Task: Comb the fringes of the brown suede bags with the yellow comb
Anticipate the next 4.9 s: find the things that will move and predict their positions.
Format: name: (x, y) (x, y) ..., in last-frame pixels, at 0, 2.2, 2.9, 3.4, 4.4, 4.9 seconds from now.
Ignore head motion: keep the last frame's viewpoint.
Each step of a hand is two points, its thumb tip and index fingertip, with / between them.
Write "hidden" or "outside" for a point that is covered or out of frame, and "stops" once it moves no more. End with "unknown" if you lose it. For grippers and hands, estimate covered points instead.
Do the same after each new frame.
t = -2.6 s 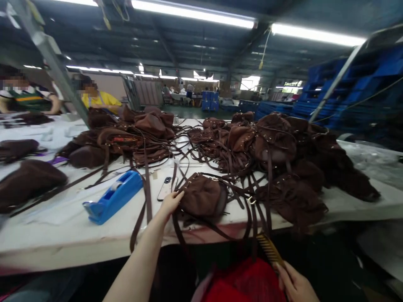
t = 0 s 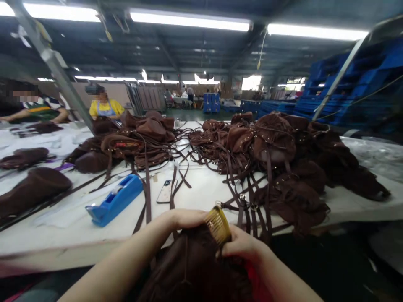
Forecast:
yellow comb: (219, 227) (222, 263) (222, 246) (238, 293) (243, 261) (256, 231)
brown suede fringed bag: (192, 268) outside outside outside outside (188, 229)
left hand: (218, 220)/(221, 235) (210, 272)/(221, 265) unknown
right hand: (220, 256)/(212, 245) (228, 285)/(229, 282) (224, 271)/(227, 265) (247, 295)/(247, 295) (253, 271)/(257, 286) (260, 246)/(257, 252)

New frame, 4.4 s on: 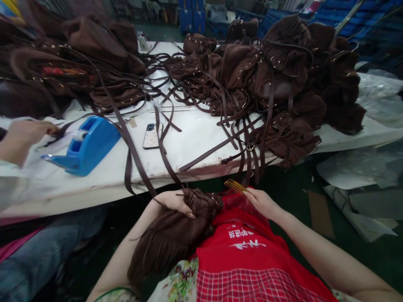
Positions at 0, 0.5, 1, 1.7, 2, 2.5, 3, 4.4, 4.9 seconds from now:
yellow comb: (237, 187) (257, 164) (243, 161) (235, 162) (262, 158) (245, 167) (243, 174) hidden (284, 180)
brown suede fringed bag: (176, 231) (186, 169) (201, 175) (213, 181) (203, 177) (203, 179) (197, 178) hidden hidden
left hand: (191, 218)/(200, 211) (181, 157)/(181, 148) unknown
right hand: (246, 192)/(247, 201) (260, 175)/(255, 180) (246, 166)/(240, 171) (244, 173)/(241, 163) (264, 169)/(262, 162) (254, 175)/(249, 166) (253, 184)/(248, 176) unknown

